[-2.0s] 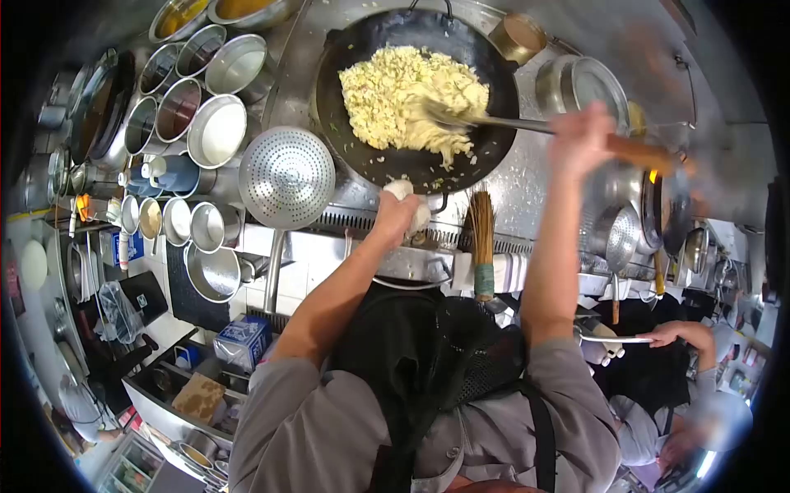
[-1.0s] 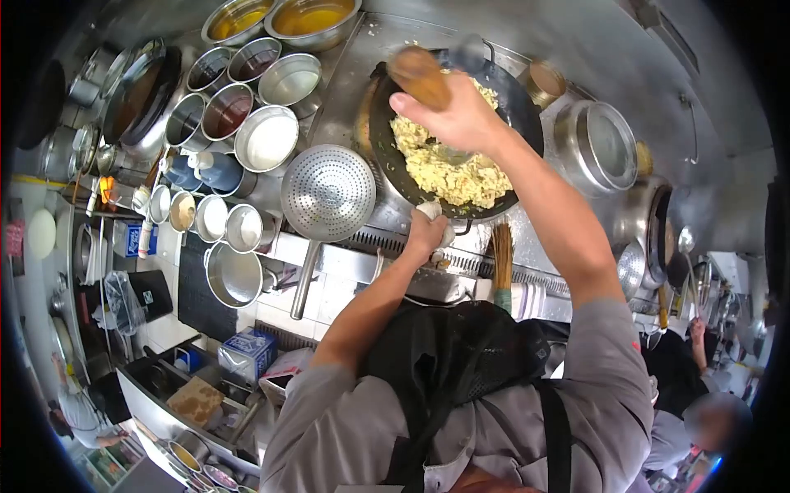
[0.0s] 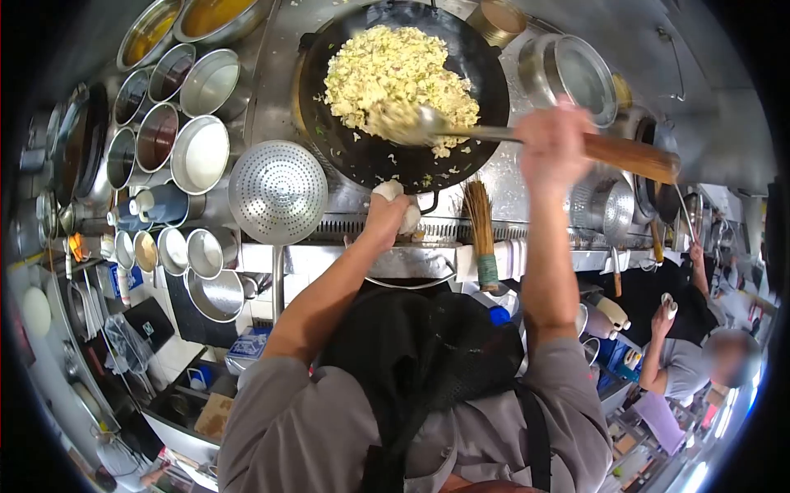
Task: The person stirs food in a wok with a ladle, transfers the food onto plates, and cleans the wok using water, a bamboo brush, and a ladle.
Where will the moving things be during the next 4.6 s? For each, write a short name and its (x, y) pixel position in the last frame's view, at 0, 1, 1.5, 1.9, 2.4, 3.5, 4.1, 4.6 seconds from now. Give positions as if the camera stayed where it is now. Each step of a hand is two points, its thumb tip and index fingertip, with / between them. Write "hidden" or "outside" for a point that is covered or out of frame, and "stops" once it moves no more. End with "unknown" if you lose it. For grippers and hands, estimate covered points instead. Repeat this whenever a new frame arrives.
black two-handled wok: (404, 97) (402, 97) (398, 99) (425, 202) (442, 225) (405, 103) (408, 102) (422, 195)
long steel ladle with wooden handle: (506, 134) (448, 16) (444, 53) (617, 266) (580, 330) (473, 198) (485, 189) (533, 303)
small white cloth: (399, 202) (397, 201) (395, 203) (411, 300) (431, 299) (410, 203) (411, 200) (408, 292)
yellow stir-fried egg dish: (399, 86) (365, 110) (403, 123) (456, 242) (490, 256) (401, 117) (403, 119) (450, 192)
left hand: (409, 199)/(408, 192) (403, 194)/(402, 191) (407, 200)/(407, 194) (419, 273)/(423, 273) (440, 293)/(440, 286) (417, 199)/(415, 193) (422, 191)/(421, 188) (418, 270)/(415, 262)
right hand: (566, 107)/(560, 140) outside outside/(475, 15) (690, 194)/(673, 233) (600, 307)/(594, 313) (509, 226)/(492, 203) (512, 258)/(514, 226) (579, 347)/(574, 321)

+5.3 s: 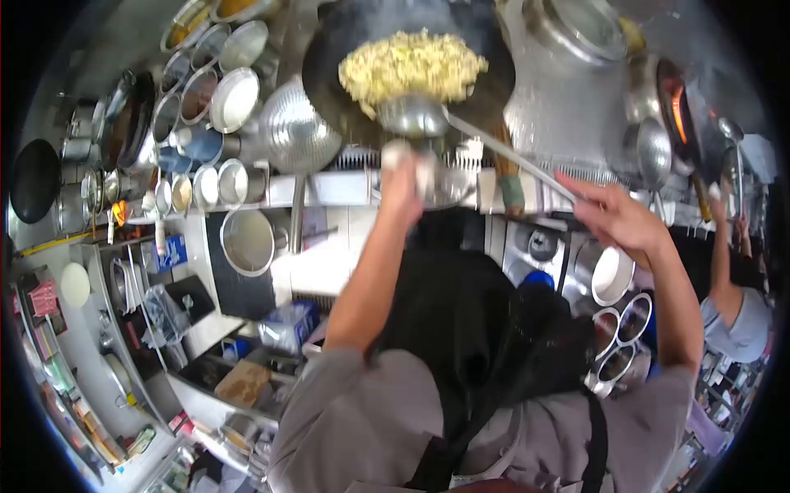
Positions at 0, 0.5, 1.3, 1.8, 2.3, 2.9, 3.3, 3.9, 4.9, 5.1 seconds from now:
long steel ladle with wooden handle: (512, 155) (470, 143) (463, 156) (473, 121) (489, 166) (478, 163) (498, 151) (498, 99) (463, 156) (483, 166)
small white cloth: (410, 168) (414, 212) (408, 204) (407, 163) (401, 193) (399, 180) (388, 166) (384, 182) (382, 197) (393, 202)
yellow stir-fried egg dish: (411, 69) (396, 36) (399, 44) (402, 61) (395, 62) (387, 68) (395, 82) (388, 76) (399, 93) (411, 93)
left hand: (416, 153)/(418, 148) (420, 189)/(419, 180) (419, 190)/(418, 181) (410, 157)/(412, 155) (408, 177)/(408, 166) (410, 173)/(410, 165) (400, 162)/(402, 158) (394, 175)/(390, 159) (397, 188)/(395, 177) (405, 196)/(408, 182)
right hand: (579, 215)/(561, 182) (520, 208)/(511, 173) (514, 218)/(505, 182) (539, 190)/(523, 152) (564, 230)/(547, 196) (530, 228)/(521, 187) (574, 213)/(551, 171) (524, 204)/(534, 163) (503, 192)/(499, 187) (517, 201)/(504, 197)

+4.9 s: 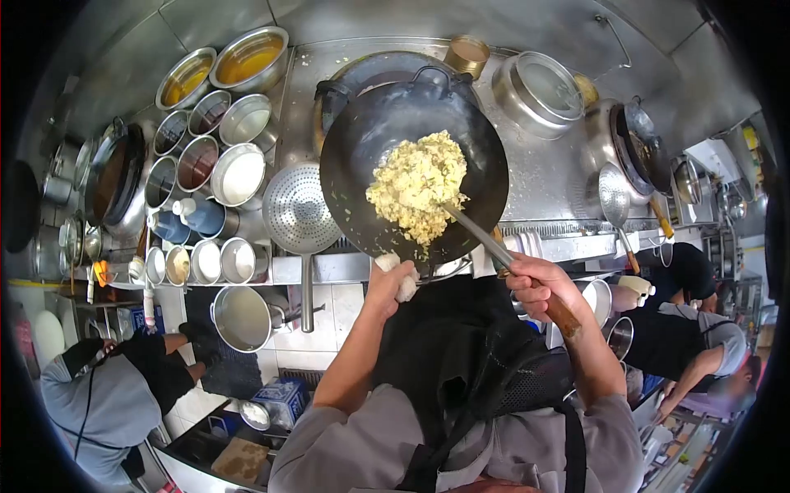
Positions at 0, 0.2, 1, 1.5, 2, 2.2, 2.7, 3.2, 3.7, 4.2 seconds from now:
black two-handled wok: (413, 173) (418, 174) (421, 174) (478, 249) (501, 358) (498, 430) (497, 482) (501, 476) (501, 487) outside
long steel ladle with wooden handle: (484, 238) (496, 243) (484, 257) (519, 366) (461, 488) outside outside outside outside hidden
small white cloth: (397, 275) (406, 279) (394, 274) (387, 323) (367, 350) (399, 403) (448, 443) (447, 447) (461, 446) (461, 453)
yellow stir-fried egg dish: (418, 184) (427, 183) (433, 188) (488, 274) (503, 409) (494, 464) outside (491, 477) (491, 487) outside
left hand: (411, 266)/(407, 256) (418, 273)/(418, 260) (404, 272)/(407, 261) (393, 324)/(401, 317) (370, 363)/(379, 357) (403, 412)/(411, 407) (446, 451)/(451, 449) (445, 455)/(453, 450) (458, 453)/(462, 453) (458, 463)/(460, 461)
right hand: (518, 262)/(513, 259) (525, 267)/(514, 265) (497, 306)/(486, 288) (513, 413)/(508, 382) outside/(437, 489) outside outside outside outside outside

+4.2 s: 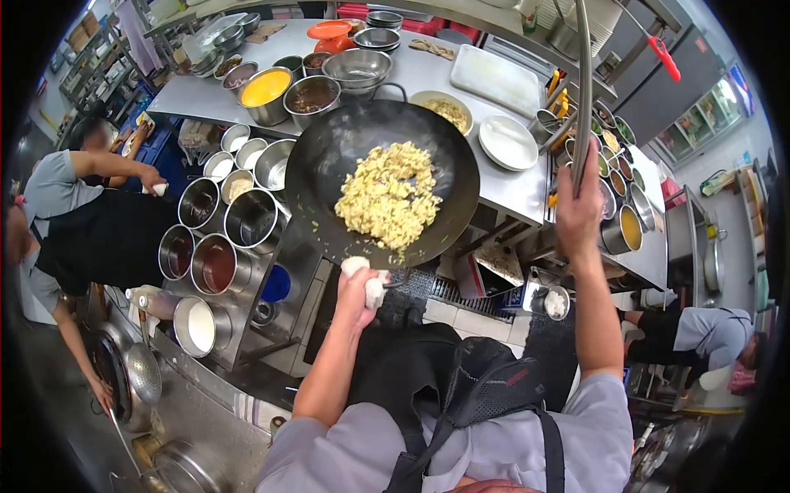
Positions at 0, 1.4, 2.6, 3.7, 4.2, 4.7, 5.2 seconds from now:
black two-handled wok: (383, 185) (436, 182) (442, 179) (396, 216) (397, 167) (424, 228) (382, 201)
long steel ladle with wooden handle: (584, 105) (528, 199) (568, 187) (525, 202) (498, 177) (503, 278) (529, 189)
small white cloth: (365, 279) (413, 280) (412, 272) (369, 324) (387, 298) (391, 320) (364, 310)
yellow stir-fried egg dish: (389, 195) (417, 169) (448, 200) (393, 163) (382, 121) (447, 222) (510, 142)
left hand: (373, 271)/(372, 264) (422, 273)/(417, 263) (420, 265)/(419, 260) (379, 310)/(380, 304) (396, 290)/(391, 274) (400, 314)/(397, 306) (370, 299)/(370, 296)
right hand: (554, 181)/(579, 147) (520, 265)/(535, 237) (566, 212)/(563, 206) (517, 286)/(536, 252) (498, 255)/(514, 219) (540, 301)/(524, 291) (524, 230)/(536, 203)

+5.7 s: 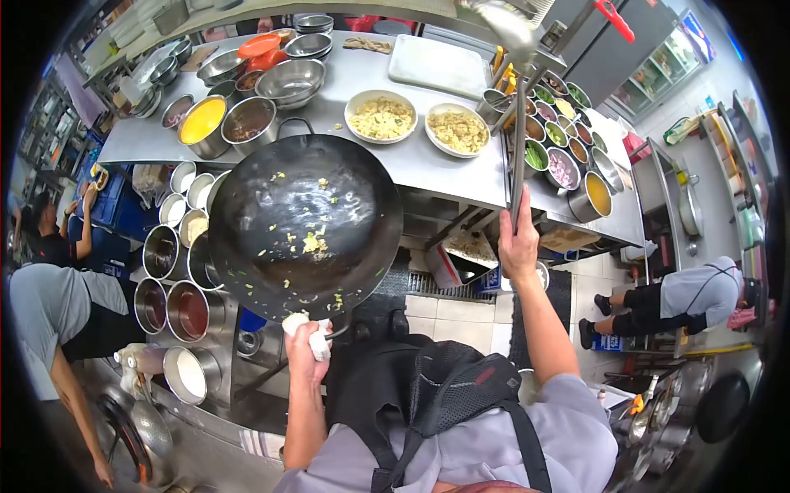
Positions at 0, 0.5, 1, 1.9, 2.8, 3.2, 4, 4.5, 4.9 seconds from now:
black two-handled wok: (305, 227) (305, 178) (326, 220) (281, 259) (259, 389) (306, 458) (315, 486) stops
long steel ladle with wooden handle: (520, 142) (406, 191) (429, 182) (416, 161) (283, 343) (242, 430) outside outside outside
small white cloth: (309, 334) (299, 276) (330, 328) (303, 366) (358, 428) (361, 434) (382, 423) (378, 410) (379, 414)
left hand: (312, 324)/(311, 321) (300, 279)/(302, 276) (337, 323)/(335, 318) (304, 362)/(297, 355) (351, 429)/(340, 430) (350, 439)/(348, 440) (369, 434)/(389, 430) (373, 410)/(390, 416) (373, 416)/(392, 424)
right hand: (501, 217)/(522, 191) (428, 273)/(441, 237) (445, 269)/(456, 229) (432, 208)/(433, 176) (324, 307)/(299, 315) (245, 381)/(230, 396) (231, 485)/(229, 489) outside outside

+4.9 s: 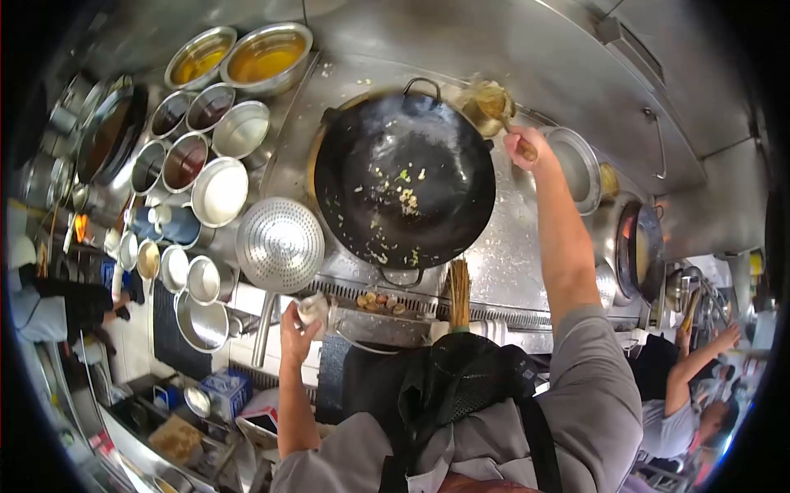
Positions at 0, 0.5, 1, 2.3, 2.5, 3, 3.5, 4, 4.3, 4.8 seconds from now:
long steel ladle with wooden handle: (507, 126) (568, 169) (583, 215) (480, 260) (478, 243) (554, 228) (602, 218) (590, 173) (589, 215) (605, 215)
large perforated steel skimmer: (280, 245) (285, 241) (269, 275) (379, 119) (387, 139) (266, 274) (295, 255) stops
left hand: (316, 322)/(293, 303) (287, 332)/(284, 332) (289, 367)/(289, 368) (362, 237)/(343, 219) (358, 262)/(341, 244) (288, 350)/(287, 340) (302, 313)/(291, 296) (411, 307)/(415, 288) (414, 311)/(417, 285) (413, 314)/(417, 284)
right hand: (507, 139)/(508, 141) (561, 226)/(574, 205) (576, 228)/(573, 232) (495, 304)/(494, 273) (495, 298)/(497, 264) (574, 241)/(574, 235) (605, 213)/(607, 219) (583, 199)/(583, 188) (580, 235)/(589, 222) (611, 207)/(613, 214)

